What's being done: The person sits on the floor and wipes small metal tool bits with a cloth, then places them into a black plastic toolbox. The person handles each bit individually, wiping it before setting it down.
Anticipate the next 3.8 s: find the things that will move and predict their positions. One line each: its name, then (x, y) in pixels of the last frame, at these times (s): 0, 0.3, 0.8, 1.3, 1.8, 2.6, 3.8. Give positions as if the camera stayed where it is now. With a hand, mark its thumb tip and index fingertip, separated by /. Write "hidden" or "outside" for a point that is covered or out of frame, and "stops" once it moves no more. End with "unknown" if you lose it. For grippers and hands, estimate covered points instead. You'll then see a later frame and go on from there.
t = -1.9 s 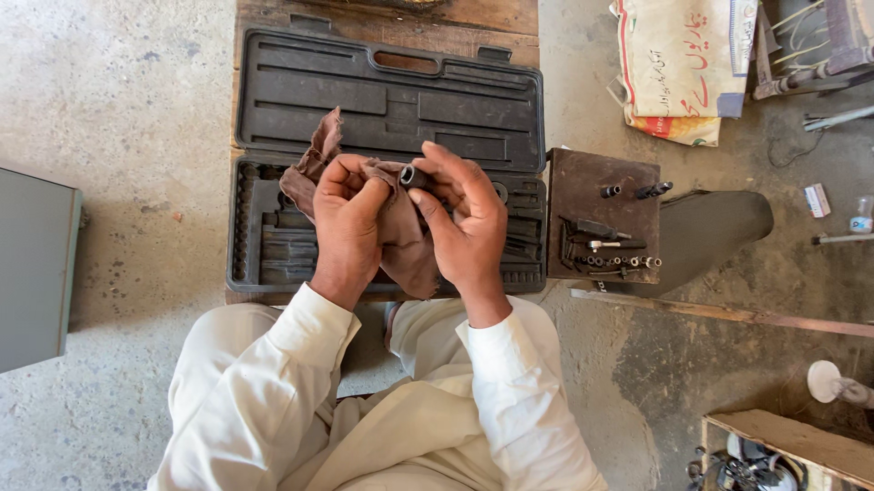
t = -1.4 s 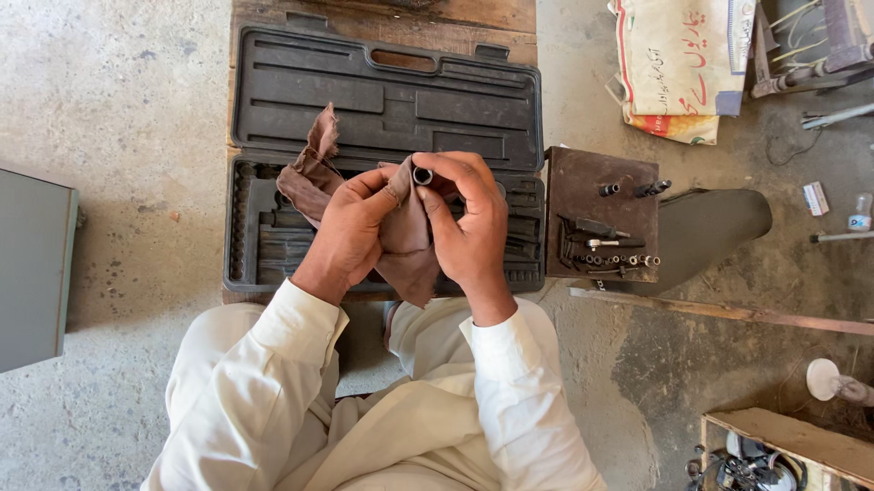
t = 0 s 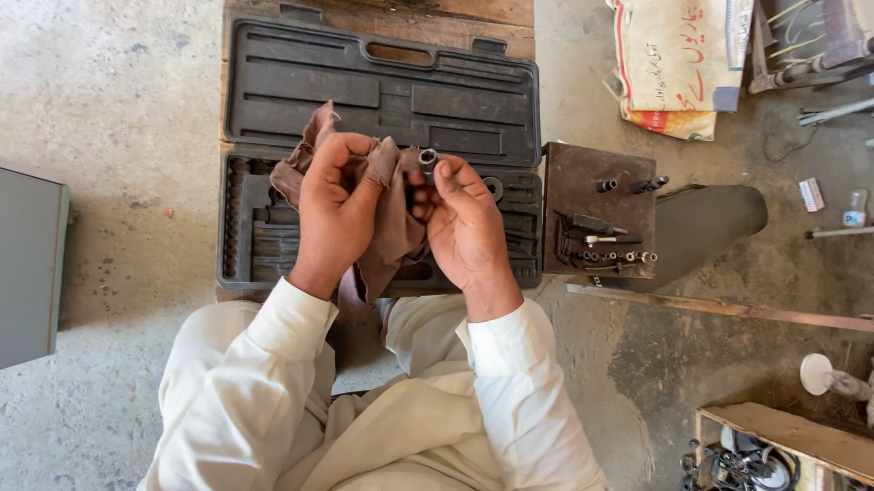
brown cloth rag: (386, 218) (404, 215) (395, 220) (388, 235) (396, 211) (302, 199) (256, 164)
dark metal socket: (427, 162) (438, 168) (425, 179) (410, 191) (471, 166) (414, 168) (335, 174)
left hand: (391, 153)/(384, 155) (410, 183)/(413, 154) (391, 173)/(390, 164) (389, 186)/(391, 171) (386, 202)/(374, 171) (279, 200)/(263, 153) (234, 154)/(218, 151)
right hand: (448, 170)/(436, 169) (436, 174)/(448, 166) (427, 179)/(433, 173) (412, 199)/(415, 178) (485, 155)/(474, 159) (415, 170)/(422, 162) (336, 183)/(331, 162)

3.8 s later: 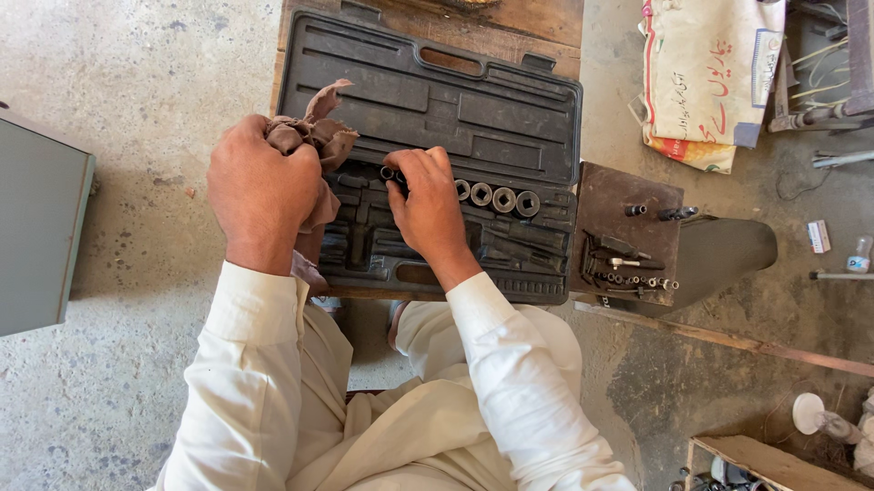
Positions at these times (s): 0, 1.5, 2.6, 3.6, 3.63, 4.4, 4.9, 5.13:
brown cloth rag: (314, 157) (285, 255) (504, 242) (475, 249) (475, 249) (499, 252) (498, 258) (491, 257)
dark metal socket: (392, 175) (203, 218) hidden hidden hidden hidden hidden hidden
dark metal socket: (635, 210) (543, 112) (518, 201) (515, 187) (517, 186) (520, 182) (541, 200) (532, 192)
left hand: (295, 145)/(278, 140) (229, 243)/(248, 249) (507, 219)/(517, 197) (483, 171)/(483, 161) (482, 167)/(480, 157) (527, 183)/(514, 181) (527, 202)/(525, 173) (523, 201)/(523, 180)
right hand: (387, 183)/(387, 162) (535, 115)/(549, 102) (522, 214)/(534, 190) (528, 196)/(530, 178) (530, 195)/(533, 177) (528, 197)/(547, 173) (548, 201)/(566, 186) (540, 197)/(553, 178)

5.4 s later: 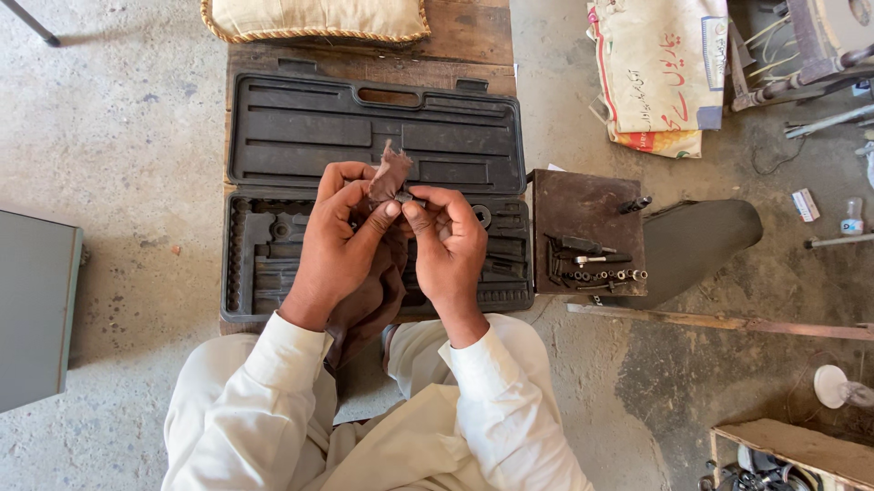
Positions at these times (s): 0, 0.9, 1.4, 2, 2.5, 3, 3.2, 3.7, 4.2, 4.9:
brown cloth rag: (381, 270) (386, 263) (385, 262) (380, 264) (387, 261) (372, 255) (379, 255) (384, 252) (389, 262) (384, 266)
dark metal socket: (408, 199) (414, 196) (415, 195) (409, 198) (419, 200) (416, 190) (410, 182) (432, 178) (417, 193) (413, 194)
left hand: (395, 204)/(390, 190) (389, 196)/(394, 189) (386, 204)/(383, 205) (392, 200)/(388, 189) (400, 213)/(392, 195) (369, 183)/(372, 179) (386, 190)/(388, 184) (383, 198)/(389, 197) (397, 203)/(393, 201) (397, 199)/(386, 199)
right hand: (408, 206)/(412, 194) (405, 205)/(413, 178) (409, 203)/(419, 180) (398, 204)/(412, 185) (434, 187)/(415, 200) (409, 204)/(426, 183) (414, 202)/(428, 172) (442, 189)/(444, 164) (426, 195)/(422, 183) (409, 203)/(412, 185)

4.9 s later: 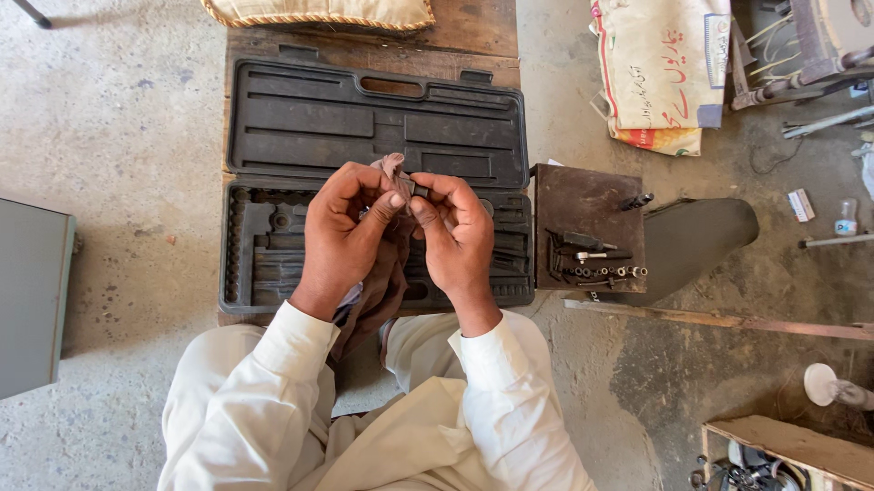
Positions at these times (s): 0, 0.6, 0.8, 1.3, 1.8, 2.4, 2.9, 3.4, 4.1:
left hand: (402, 195)/(391, 194) (404, 202)/(393, 194) (410, 206)/(395, 199) (396, 191)/(390, 193) (403, 199)/(395, 194) (379, 182)/(376, 176) (391, 187)/(387, 187) (396, 202)/(396, 187) (389, 222)/(397, 203)
right hand: (414, 199)/(417, 180) (425, 188)/(409, 210) (438, 186)/(421, 225) (406, 200)/(414, 185) (410, 199)/(418, 195) (427, 194)/(439, 173) (413, 200)/(421, 175) (410, 209)/(415, 179) (408, 213)/(424, 184)

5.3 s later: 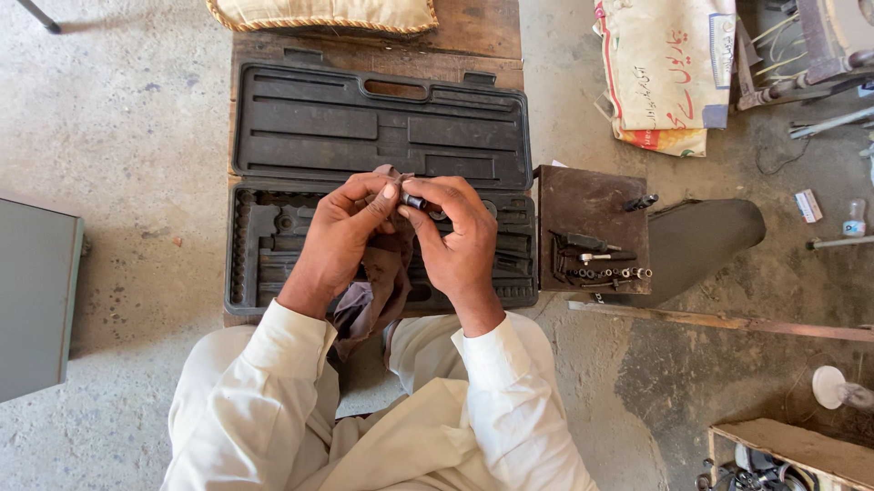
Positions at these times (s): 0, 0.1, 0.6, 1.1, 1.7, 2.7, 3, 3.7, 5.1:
dark metal socket: (412, 202) (411, 199) (410, 206) (414, 195) (417, 187) (421, 200) (419, 200) (429, 178) (449, 181)
left hand: (387, 190)/(396, 184) (390, 194)/(399, 188) (382, 192)/(396, 183) (385, 184)/(395, 190) (403, 197)/(405, 185) (409, 202)/(405, 184) (401, 201)/(398, 184) (401, 195)/(401, 186) (392, 191)/(387, 185)
right hand: (401, 203)/(406, 182) (401, 203)/(409, 181) (401, 210)/(401, 188) (405, 197)/(414, 184) (427, 191)/(419, 178) (411, 204)/(413, 177) (413, 206)/(420, 184) (446, 183)/(441, 159) (479, 169)/(449, 199)

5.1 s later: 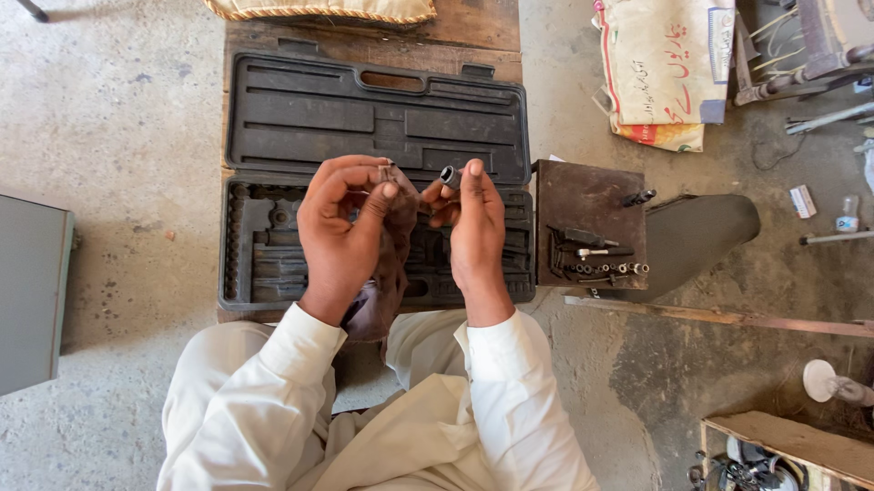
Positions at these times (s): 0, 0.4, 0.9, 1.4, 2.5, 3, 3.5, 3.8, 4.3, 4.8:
brown cloth rag: (389, 262) (389, 280) (384, 260) (385, 275) (375, 268) (383, 280) (376, 269) (383, 278) stops
dark metal socket: (451, 177) (457, 207) (431, 200) (421, 192) (411, 195) (414, 192) (399, 198) (411, 196) (421, 185) (419, 202)
left hand: (393, 187)/(388, 181) (408, 205)/(405, 194) (377, 183)/(373, 165) (403, 205)/(406, 177) (394, 198)/(393, 180) (398, 206)/(400, 189) (389, 200)/(385, 185) (387, 201)/(390, 169) (392, 197)/(385, 153) (391, 203)/(387, 171)
right hand: (480, 165)/(450, 195) (484, 164)/(465, 224) (422, 191)/(439, 197) (419, 200)/(427, 179) (411, 198)/(412, 184) (415, 196)/(420, 186) (409, 206)/(405, 191) (409, 202)/(409, 182) (418, 196)/(425, 172) (431, 186)/(425, 211)

